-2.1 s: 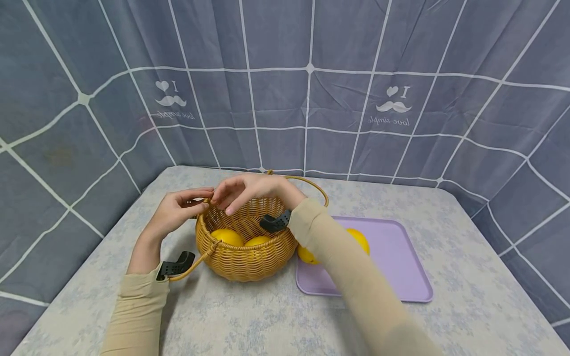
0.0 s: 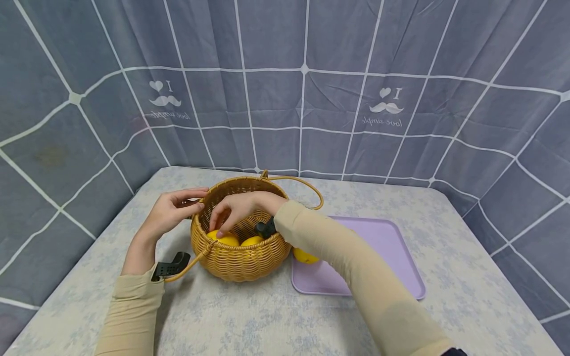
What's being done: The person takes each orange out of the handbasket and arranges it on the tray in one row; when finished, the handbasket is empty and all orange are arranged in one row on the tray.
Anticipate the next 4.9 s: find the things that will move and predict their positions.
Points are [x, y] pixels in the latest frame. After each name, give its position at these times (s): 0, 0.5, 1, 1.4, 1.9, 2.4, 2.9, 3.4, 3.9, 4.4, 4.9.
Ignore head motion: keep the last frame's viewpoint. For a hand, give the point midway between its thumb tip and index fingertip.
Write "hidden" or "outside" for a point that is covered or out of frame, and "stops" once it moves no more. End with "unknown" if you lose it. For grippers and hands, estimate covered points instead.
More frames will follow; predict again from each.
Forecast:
orange: [223, 239] [223, 238] [224, 234] [227, 234] [229, 231] [230, 217] [244, 198] [295, 180] [349, 190] [378, 210] [386, 231]
right hand: [211, 234] [209, 232] [219, 231] [218, 234] [224, 232] [224, 215] [241, 194] [294, 177] [350, 188] [377, 207] [385, 226]

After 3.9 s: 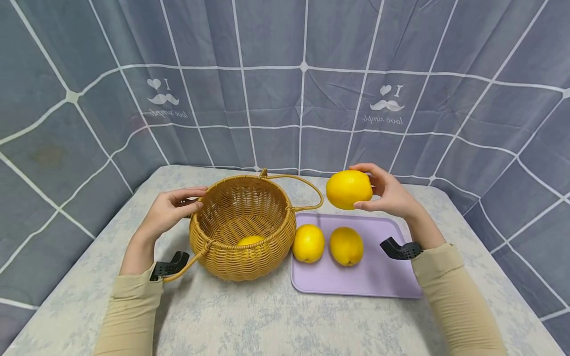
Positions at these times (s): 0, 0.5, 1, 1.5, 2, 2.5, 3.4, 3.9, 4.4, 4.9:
orange: [349, 190] [378, 210] [386, 230] [384, 239] [379, 240] [378, 243] stops
right hand: [350, 187] [377, 207] [385, 225] [378, 232] [373, 231] [372, 239] [367, 243] stops

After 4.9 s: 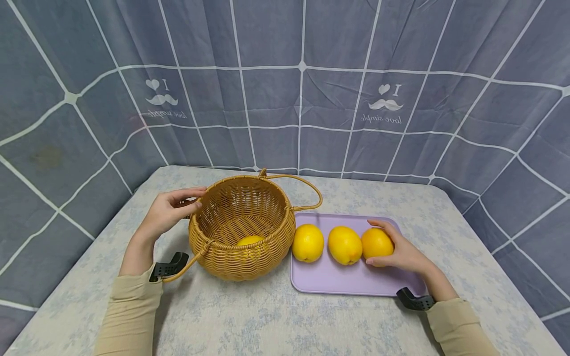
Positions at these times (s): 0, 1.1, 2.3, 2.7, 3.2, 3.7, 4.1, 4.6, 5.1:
orange: [377, 245] [382, 247] [389, 246] [398, 248] stops
right hand: [366, 240] [369, 236] [376, 230] [382, 228] [373, 207] [301, 170] [242, 187] [223, 209] [226, 228]

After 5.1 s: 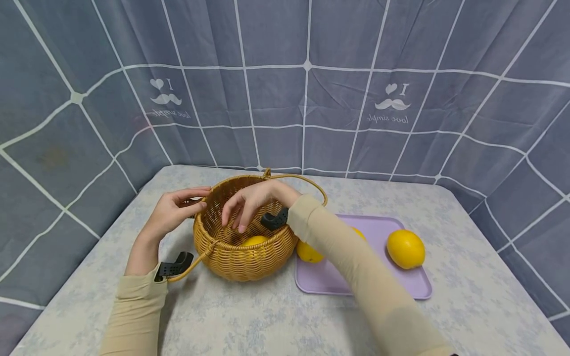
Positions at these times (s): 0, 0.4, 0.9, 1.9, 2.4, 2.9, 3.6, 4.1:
orange: [256, 242] [256, 242] [255, 243] [256, 243] [253, 244] [250, 242] [246, 240] [244, 237]
right hand: [230, 228] [234, 237] [238, 241] [239, 240] [243, 244] [234, 239] [234, 240] [234, 233]

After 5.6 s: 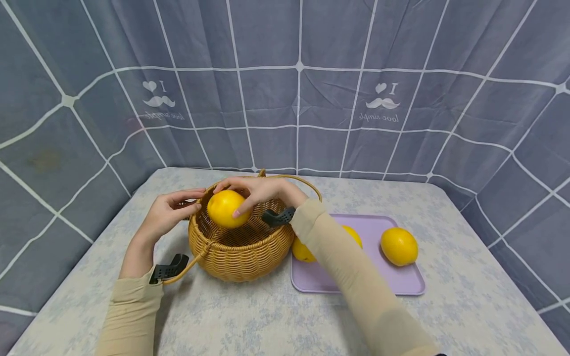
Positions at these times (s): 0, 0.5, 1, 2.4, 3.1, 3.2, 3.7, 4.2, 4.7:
orange: [399, 246] [399, 246] [399, 246] [399, 246] [399, 246] [399, 246] [391, 245] [386, 245] [380, 245]
orange: [228, 209] [266, 183] [332, 183] [432, 224] [434, 236] [434, 237] [427, 240] [421, 241] [413, 242]
right hand: [221, 203] [264, 176] [334, 178] [440, 216] [439, 227] [439, 228] [431, 229] [422, 231] [412, 232]

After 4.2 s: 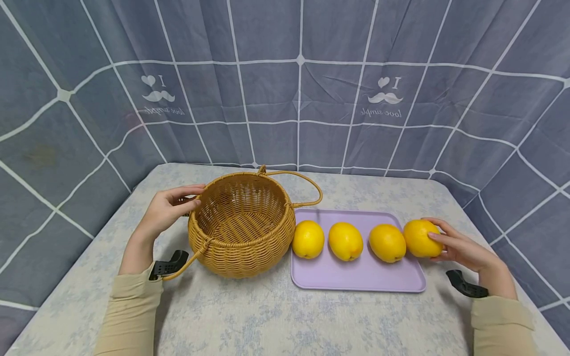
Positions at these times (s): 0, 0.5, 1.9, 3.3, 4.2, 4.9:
orange: [387, 243] [381, 243] [375, 243] stops
orange: [423, 238] [415, 239] [406, 240] stops
right hand: [424, 228] [414, 229] [407, 236] stops

